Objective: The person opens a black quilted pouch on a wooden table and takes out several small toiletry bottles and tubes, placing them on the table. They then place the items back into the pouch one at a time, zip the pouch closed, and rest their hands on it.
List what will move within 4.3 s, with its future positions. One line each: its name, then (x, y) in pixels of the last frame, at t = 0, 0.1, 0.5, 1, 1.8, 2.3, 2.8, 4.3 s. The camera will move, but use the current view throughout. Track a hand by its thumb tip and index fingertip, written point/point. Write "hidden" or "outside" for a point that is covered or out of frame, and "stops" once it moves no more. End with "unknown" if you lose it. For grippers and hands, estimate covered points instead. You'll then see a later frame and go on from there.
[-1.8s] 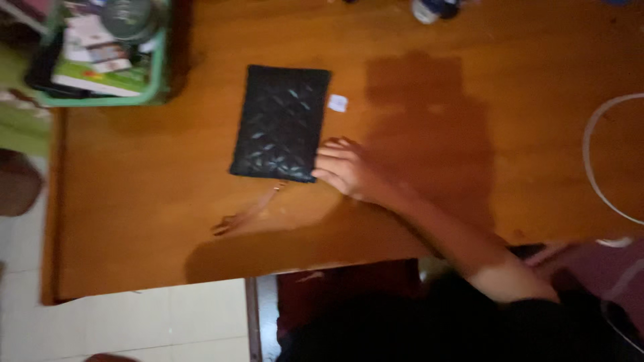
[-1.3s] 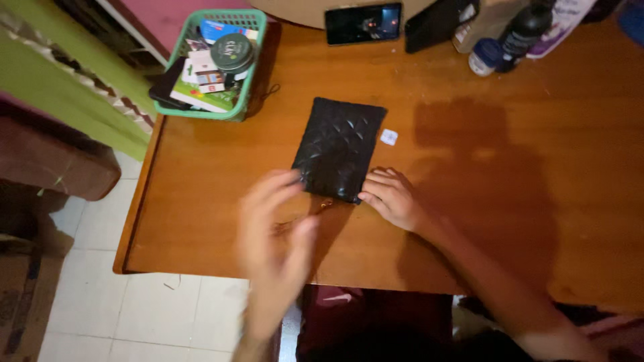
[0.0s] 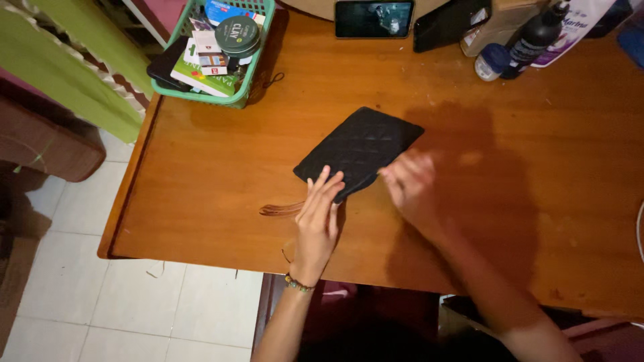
black quilted zip pouch: (359, 151) (361, 150) (361, 154) (361, 160) (366, 148) (369, 140) (371, 151) (375, 153)
left hand: (332, 199)/(341, 184) (329, 198)/(337, 184) (316, 190)/(320, 178) (352, 211)/(344, 171) (346, 178)/(334, 158) (344, 171)/(332, 152) (352, 191)/(339, 152) (357, 191)/(360, 166)
right hand: (384, 170)/(391, 174) (403, 155)/(410, 160) (433, 147)/(432, 153) (403, 159)/(405, 134) (389, 176)/(389, 153) (388, 170)/(389, 150) (374, 188)/(358, 169) (413, 180)/(403, 163)

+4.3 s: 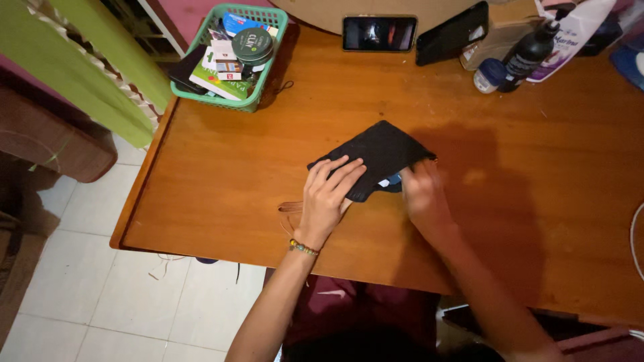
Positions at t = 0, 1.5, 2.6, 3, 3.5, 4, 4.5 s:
black quilted zip pouch: (374, 157) (377, 142) (356, 126) (356, 133) (357, 140) (359, 145) (357, 147)
white and pink roll-on deodorant: hidden (467, 112) (460, 68) stops
left hand: (358, 190)/(362, 166) (335, 163)/(330, 145) (328, 149)/(317, 132) (328, 154)/(316, 135) (327, 156)/(314, 138) (337, 174)/(324, 144) (331, 165)/(330, 145)
right hand: (410, 183)/(401, 166) (453, 122)/(473, 107) (368, 65)/(380, 32) (373, 81)/(388, 51) (389, 134)/(389, 113) (385, 155)/(386, 134) (384, 154)/(384, 140)

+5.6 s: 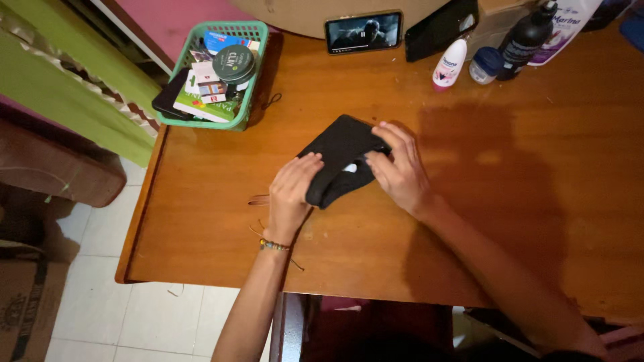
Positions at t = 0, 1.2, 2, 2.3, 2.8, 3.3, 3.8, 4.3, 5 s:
black quilted zip pouch: (342, 159) (325, 145) (350, 155) (350, 153) (348, 154) (347, 157) (350, 160) (343, 164) (351, 156)
dark blue Kahf tube: hidden (432, 129) (424, 87) (425, 59) (431, 56) (428, 61) stops
left hand: (316, 178)/(320, 162) (301, 163)/(290, 149) (323, 171)/(316, 155) (322, 173)/(315, 154) (320, 173)/(313, 154) (320, 176)/(312, 156) (320, 182)/(319, 160) (320, 187)/(331, 171) (320, 183)/(319, 161)
right hand: (369, 163)/(369, 156) (430, 127)/(451, 111) (409, 103)/(426, 99) (411, 75)/(420, 73) (416, 76)/(425, 80) (424, 102)/(430, 92) (376, 172)/(372, 166) (350, 186)/(348, 166) (357, 183)/(360, 170)

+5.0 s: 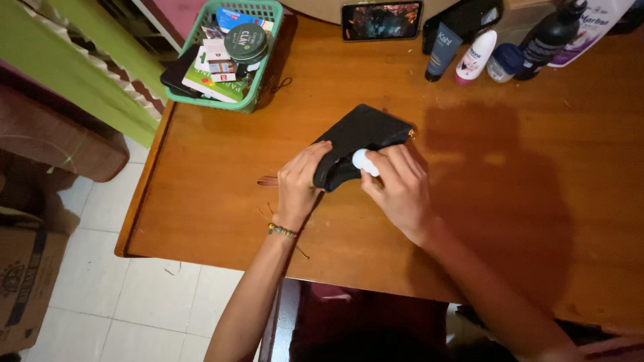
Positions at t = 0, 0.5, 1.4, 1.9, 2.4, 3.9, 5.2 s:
red spray bottle with white top: (366, 162) (471, 119) (451, 123) (475, 109) (500, 73) (487, 61) (487, 61)
slim clear vial with pink cap: (325, 149) (325, 149) (325, 149) (325, 149) (325, 149) hidden (480, 112)
left hand: (327, 169)/(328, 146) (333, 166)/(325, 145) (320, 156)/(314, 136) (326, 159)/(319, 138) (329, 160)/(320, 138) (326, 169)/(334, 148) (322, 159)/(320, 136)
right hand: (366, 170)/(369, 157) (480, 105)/(481, 105) (442, 129)/(458, 109) (455, 124)/(483, 102) (473, 91)/(503, 79) (369, 181)/(372, 172) (466, 117)/(477, 99)

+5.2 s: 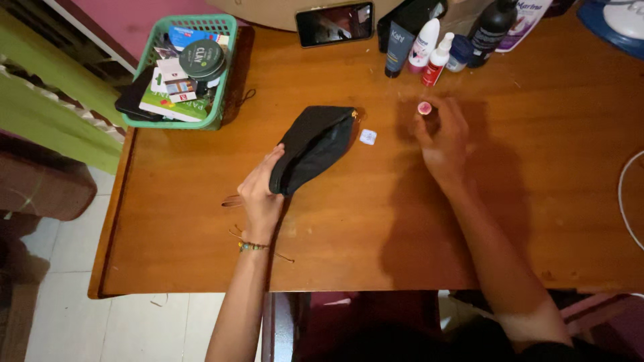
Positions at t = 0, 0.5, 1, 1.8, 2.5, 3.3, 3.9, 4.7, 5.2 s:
black quilted zip pouch: (313, 146) (312, 150) (320, 153) (326, 160) (335, 163) (335, 155) (326, 156) (330, 164) (344, 172)
slim clear vial with pink cap: (425, 113) (420, 117) (402, 89) stops
small perfume bottle with black cap: hidden hidden hidden hidden hidden (402, 177) (440, 160) (447, 86) (447, 77)
left hand: (287, 173)/(280, 151) (283, 177)/(278, 153) (293, 179)/(293, 159) (297, 183)/(291, 160) (299, 182)/(307, 158) (301, 183)/(304, 157) (292, 182)/(288, 156) (302, 181)/(289, 154) (312, 188)/(304, 160)
right hand: (418, 117)/(425, 99) (408, 132)/(422, 123) (398, 96)/(411, 92) (398, 97)/(401, 101) (320, 196)/(323, 185) (417, 183)/(418, 166) (440, 162)/(451, 147) (432, 101)/(452, 95) (429, 94)/(454, 80)

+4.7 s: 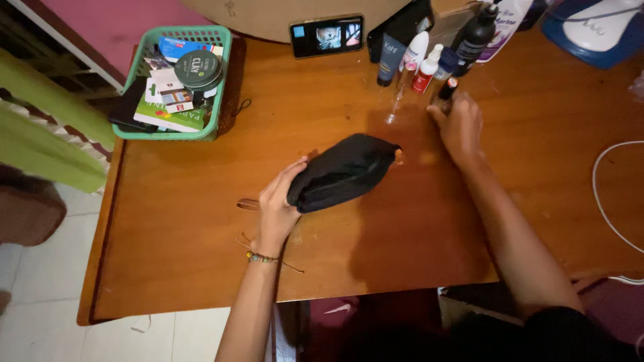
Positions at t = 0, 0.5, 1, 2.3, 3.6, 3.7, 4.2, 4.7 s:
black quilted zip pouch: (343, 172) (357, 180) (336, 169) (348, 185) (342, 159) (344, 158) (350, 159) (354, 161)
small perfume bottle with black cap: (444, 96) (443, 87) (450, 82) (449, 104) (335, 202) (335, 203) hidden hidden
left hand: (315, 190)/(304, 164) (325, 196)/(317, 168) (310, 179)/(278, 149) (310, 193)/(298, 164) (305, 195)/(299, 167) (307, 195)/(303, 168) (310, 191)/(307, 165) (316, 196)/(311, 169)
right hand: (430, 109)/(449, 103) (426, 103)/(450, 90) (437, 101)/(475, 65) (444, 104)/(455, 94) (336, 210)/(334, 193) (332, 213)/(332, 189) (332, 215)/(330, 196) (331, 215)/(336, 201)

